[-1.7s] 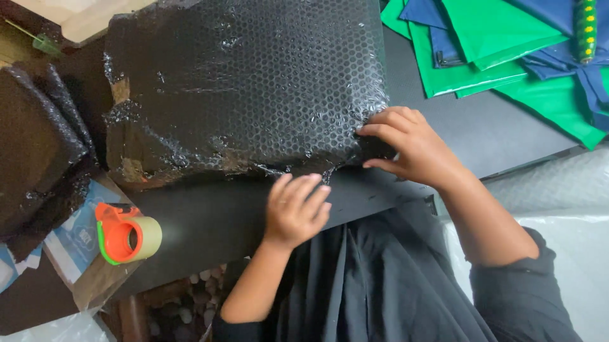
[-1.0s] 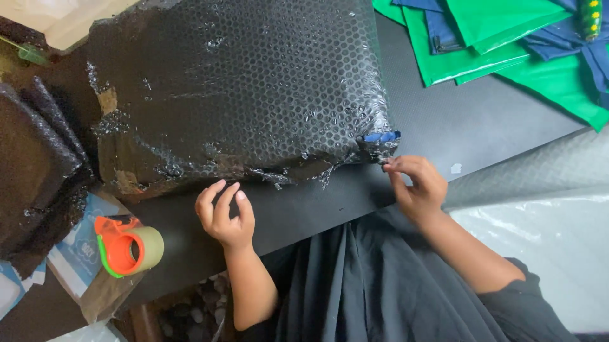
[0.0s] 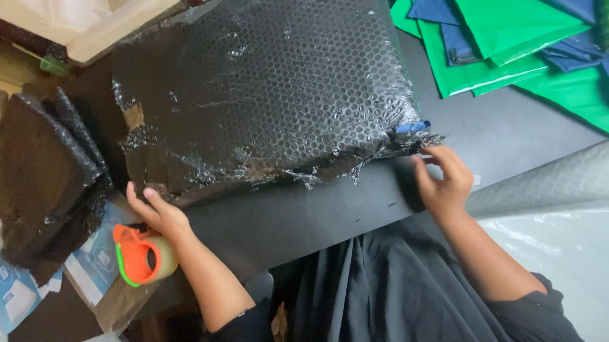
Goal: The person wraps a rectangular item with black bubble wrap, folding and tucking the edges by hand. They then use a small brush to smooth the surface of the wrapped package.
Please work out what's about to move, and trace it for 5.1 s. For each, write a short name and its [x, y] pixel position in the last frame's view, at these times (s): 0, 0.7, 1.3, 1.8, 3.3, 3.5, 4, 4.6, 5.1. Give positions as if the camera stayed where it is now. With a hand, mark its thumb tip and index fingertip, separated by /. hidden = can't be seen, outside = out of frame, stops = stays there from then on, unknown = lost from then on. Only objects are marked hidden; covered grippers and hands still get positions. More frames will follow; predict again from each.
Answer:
black bubble-wrapped package: [266, 90] [265, 94] [263, 97] [266, 88] [251, 87] [251, 87] [253, 86] [254, 82] [259, 85]
feather duster with green handle: [604, 28] outside outside outside [108, 90] [139, 64] [211, 97] [237, 32] outside
left hand: [145, 188]/[129, 183] [153, 223]/[146, 206] [140, 224]/[132, 208] [135, 227]/[114, 210] [241, 192]/[211, 169] [241, 191]/[211, 168] [236, 189]/[213, 180] [234, 187]/[210, 170] [234, 187]/[211, 170]
right hand: [415, 154]/[422, 150] [414, 119]/[430, 112] [562, 2]/[555, 24] outside [284, 80]/[267, 74] [288, 69]/[274, 59] [353, 51]/[332, 48] [372, 30]/[362, 9] outside

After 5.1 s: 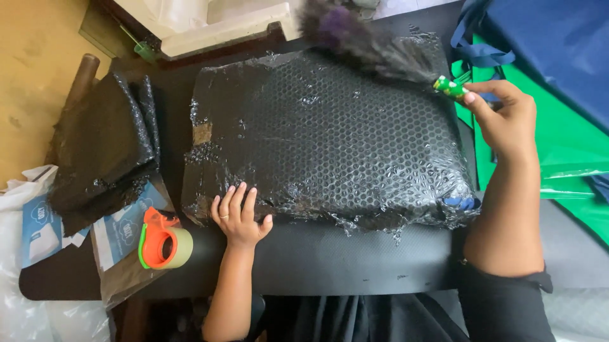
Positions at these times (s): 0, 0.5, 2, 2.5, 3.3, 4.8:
feather duster with green handle: [385, 55] [370, 78] [437, 63] [457, 47] [427, 76] [411, 40]
left hand: [268, 215]/[255, 191] [268, 216]/[254, 191] [268, 215]/[254, 191] [268, 216]/[253, 191] [268, 216]/[254, 192] [123, 243]/[133, 201]
right hand: [465, 95]/[468, 91] [464, 103]/[465, 100] [542, 111]/[539, 110] [539, 102]/[541, 112] [530, 115]/[529, 120] [485, 98]/[452, 88]

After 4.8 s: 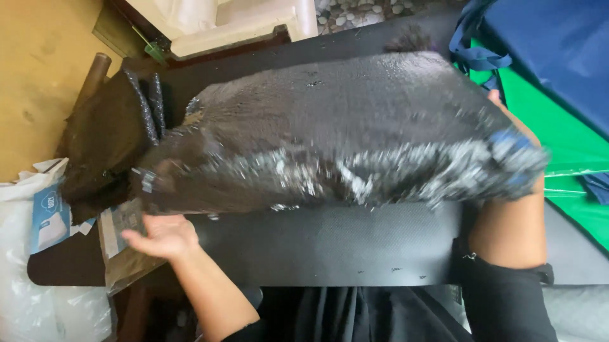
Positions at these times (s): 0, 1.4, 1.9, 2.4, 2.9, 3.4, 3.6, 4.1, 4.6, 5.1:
black bubble-wrapped package: [335, 138] [338, 120] [331, 120] [331, 123] [326, 122] [328, 119] [325, 120] [329, 122] [325, 123] [323, 128]
feather duster with green handle: [411, 41] [470, 97] [493, 86] [458, 32] [301, 72] [274, 141] [303, 68] [275, 150] [314, 98] [400, 52]
left hand: [128, 230]/[138, 191] [181, 182]/[188, 175] [302, 184]/[286, 154] [309, 183]/[290, 150] [309, 183]/[290, 149] [309, 184]/[291, 155] [308, 182]/[290, 150] [307, 186]/[290, 158] [304, 181]/[287, 151] [300, 183]/[284, 153]
right hand: [482, 97]/[451, 88] [479, 123]/[489, 117] [534, 123]/[542, 126] [452, 101]/[481, 68] [363, 101]/[366, 88] [356, 117]/[352, 107] [365, 96]/[365, 84] [354, 117]/[347, 112] [406, 102]/[401, 94] [474, 89]/[481, 77]

